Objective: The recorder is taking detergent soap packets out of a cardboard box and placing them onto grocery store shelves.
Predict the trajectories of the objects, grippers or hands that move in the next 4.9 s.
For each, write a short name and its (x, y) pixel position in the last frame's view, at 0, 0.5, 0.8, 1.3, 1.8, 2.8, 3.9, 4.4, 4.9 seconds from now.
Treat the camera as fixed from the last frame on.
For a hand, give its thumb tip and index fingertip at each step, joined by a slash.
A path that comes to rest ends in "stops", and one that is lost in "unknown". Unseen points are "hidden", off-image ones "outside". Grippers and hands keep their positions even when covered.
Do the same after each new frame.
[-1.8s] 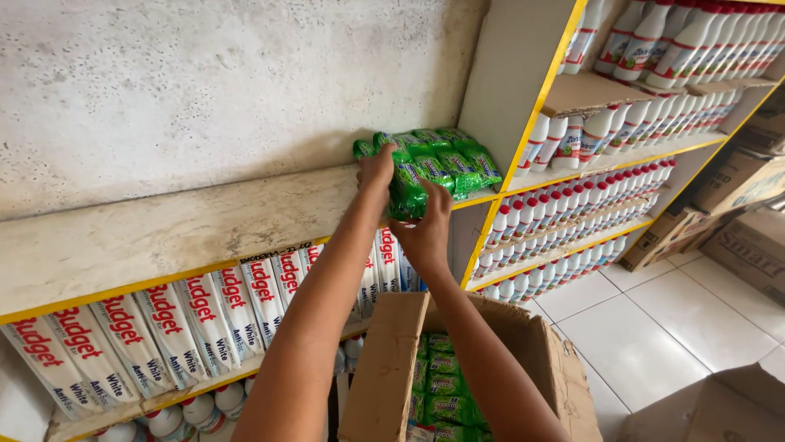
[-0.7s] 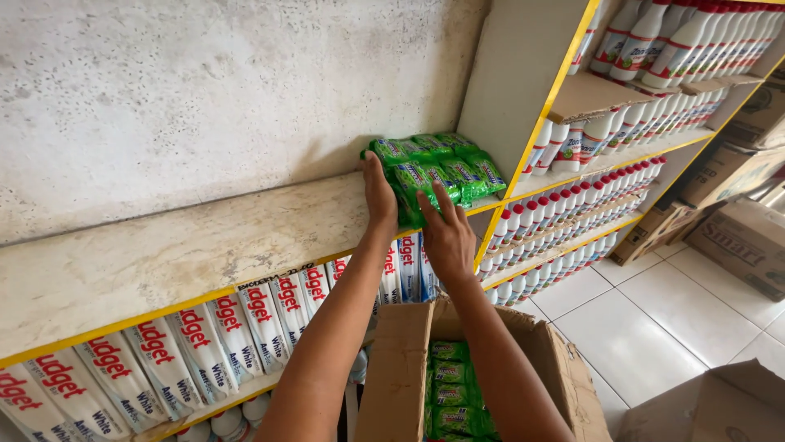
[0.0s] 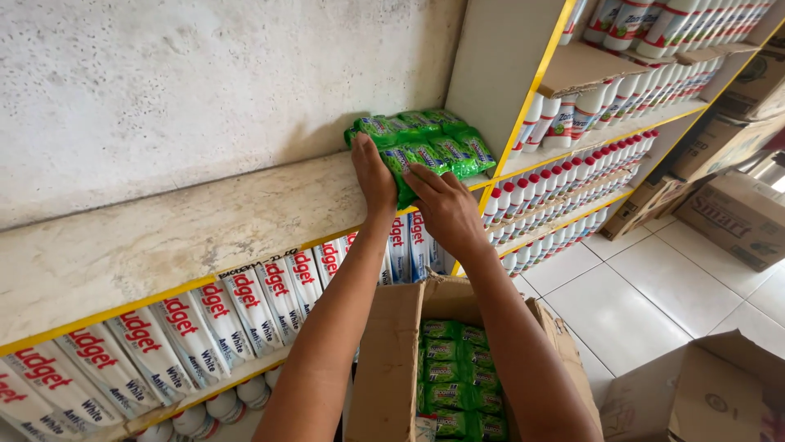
green detergent soap packet bundle: (391, 153) (395, 161) (395, 157) (390, 155) (402, 141) hidden hidden hidden hidden
green detergent soap packet bundle: hidden hidden hidden hidden hidden (477, 369) (462, 364) (464, 357) (467, 349)
left hand: (367, 142)/(361, 132) (361, 114)/(349, 125) (377, 120)/(360, 120) (357, 109)/(351, 119) (384, 130)/(362, 114) (470, 367)/(467, 370) (447, 372)/(444, 377) (456, 352)/(447, 358) (477, 360)/(460, 347)
right hand: (414, 206)/(404, 173) (422, 198)/(403, 158) (422, 196)/(407, 156) (391, 201)/(410, 156) (402, 192)/(408, 151) (475, 391)/(470, 390) (475, 362)/(479, 372) (478, 363)/(491, 370) (478, 364)/(487, 368)

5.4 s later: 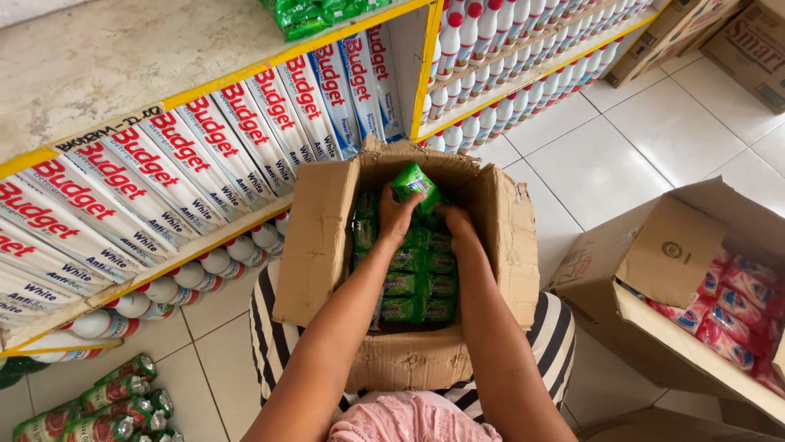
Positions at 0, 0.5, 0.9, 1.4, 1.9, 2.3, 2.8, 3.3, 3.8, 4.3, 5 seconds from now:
green detergent soap packet bundle: (420, 194) (416, 148) (438, 61) outside outside outside outside outside stops
green detergent soap packet bundle: (407, 187) (407, 187) (407, 187) (407, 187) (407, 187) (407, 187) (407, 187) (407, 187) (424, 206) (420, 210) (423, 195)
left hand: (423, 194)/(410, 181) (393, 126)/(402, 127) (412, 4)/(409, 8) outside outside outside outside outside (411, 186)/(414, 193) (395, 196)/(402, 193) (399, 184)/(411, 184)
right hand: (437, 205)/(432, 210) (471, 171)/(439, 168) (477, 131)/(464, 107) outside outside outside outside outside (442, 195)/(443, 196) (455, 203)/(448, 200) (460, 194)/(450, 188)

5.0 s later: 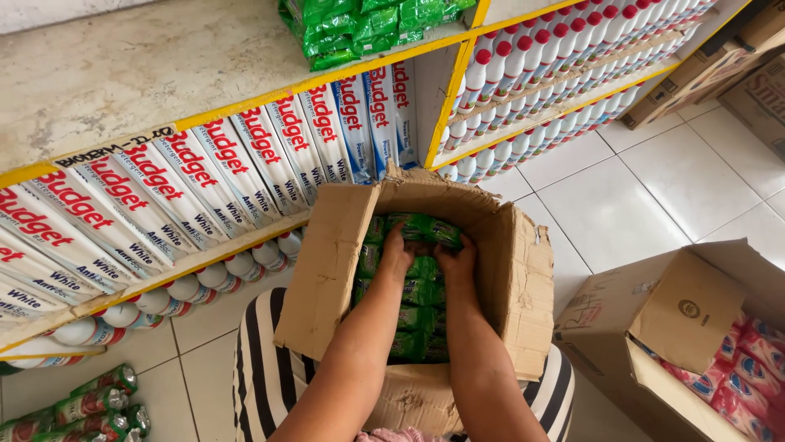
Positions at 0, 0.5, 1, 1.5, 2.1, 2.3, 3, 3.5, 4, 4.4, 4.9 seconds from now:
green detergent soap packet bundle: (426, 231) (428, 216) (442, 207) (466, 147) outside outside outside outside stops
left hand: (403, 218)/(415, 218) (398, 203)/(411, 203) (404, 180)/(424, 177) (440, 109)/(436, 99) outside outside outside outside outside outside outside
right hand: (462, 233)/(453, 226) (460, 213)/(454, 212) (465, 210)/(468, 202) (509, 186)/(501, 165) outside outside outside outside outside outside outside

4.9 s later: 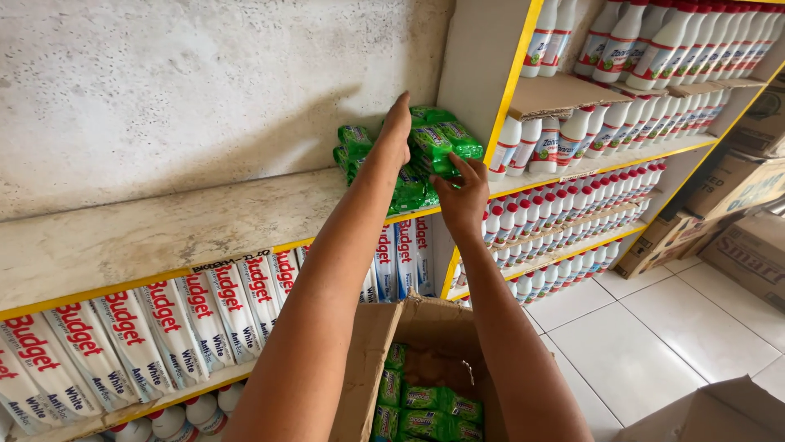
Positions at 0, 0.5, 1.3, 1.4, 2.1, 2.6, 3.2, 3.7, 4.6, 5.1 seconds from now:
green detergent soap packet bundle: (442, 401) (442, 401) (442, 401) (442, 401) (438, 437) (438, 434) (446, 385) (467, 306) (402, 151) (392, 153)
left hand: (415, 92)/(409, 110) (416, 93)/(395, 117) (454, 198)/(450, 190) (476, 287)/(474, 285) outside/(426, 417) (426, 439)/(433, 411) (425, 400)/(422, 374) (415, 271)/(423, 273) (374, 128)/(370, 122) (359, 168)/(343, 149)
right hand: (436, 177)/(452, 153) (440, 190)/(446, 149) (466, 308)/(460, 302) (457, 344)/(450, 341) outside/(449, 435) (458, 440)/(456, 421) (473, 425)/(462, 381) (515, 343)/(498, 316) (422, 171)/(429, 174) (404, 184)/(428, 185)

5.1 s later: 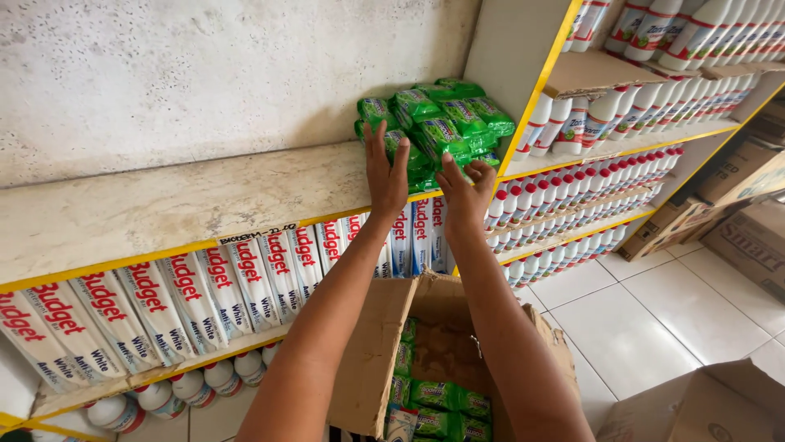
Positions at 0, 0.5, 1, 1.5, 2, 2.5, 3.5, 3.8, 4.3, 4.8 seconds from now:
green detergent soap packet bundle: (432, 126) (424, 124) (418, 117) (414, 126) (436, 120) stops
green detergent soap packet bundle: (450, 398) (450, 398) (450, 398) (450, 398) (450, 398) (450, 398) (461, 407) (455, 399) (476, 351) (504, 321)
left hand: (403, 140)/(384, 120) (400, 140)/(379, 122) (400, 141)/(380, 123) (393, 146)/(371, 130) (391, 149)/(369, 131) (493, 325)/(482, 316) (460, 413)/(448, 368) (446, 410)/(448, 377) (475, 323)/(451, 306) (475, 279)/(477, 275)
right hand: (449, 159)/(470, 161) (448, 167)/(449, 155) (440, 149)/(428, 119) (444, 163)/(429, 132) (457, 226)/(455, 217) (471, 372)/(469, 368) (464, 380)/(467, 386) (458, 371)/(461, 377) (498, 331)/(469, 343) (541, 349)/(523, 321)

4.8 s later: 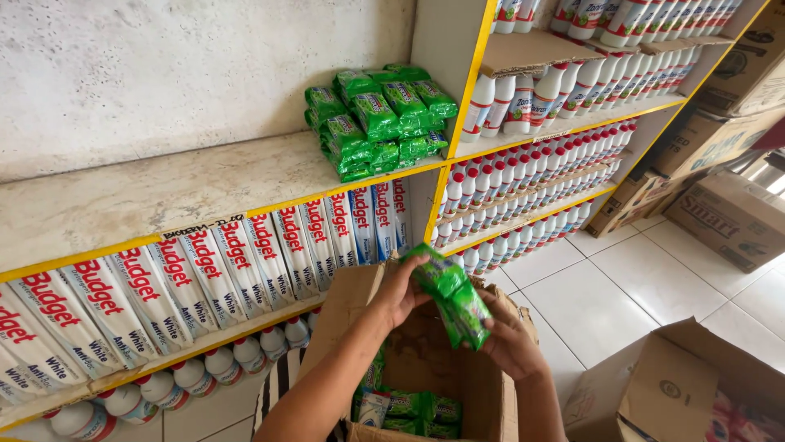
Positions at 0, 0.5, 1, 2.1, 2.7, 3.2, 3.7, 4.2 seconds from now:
green detergent soap packet bundle: (449, 295) (452, 117) (441, 83) (439, 75) (432, 63) (432, 63) hidden hidden
left hand: (424, 259)/(430, 257) (444, 78)/(434, 76) (411, 37)/(423, 58) (400, 33)/(408, 38) (369, 47)/(397, 49) (431, 253)/(441, 251) (404, 324)/(407, 334) (406, 375)/(408, 379)
right hand: (486, 318)/(471, 295) (493, 155)/(482, 141) (475, 88)/(479, 100) (452, 124)/(462, 88) (446, 132)/(453, 93) (446, 252)/(451, 242) (435, 349)/(431, 345) (423, 402)/(416, 396)

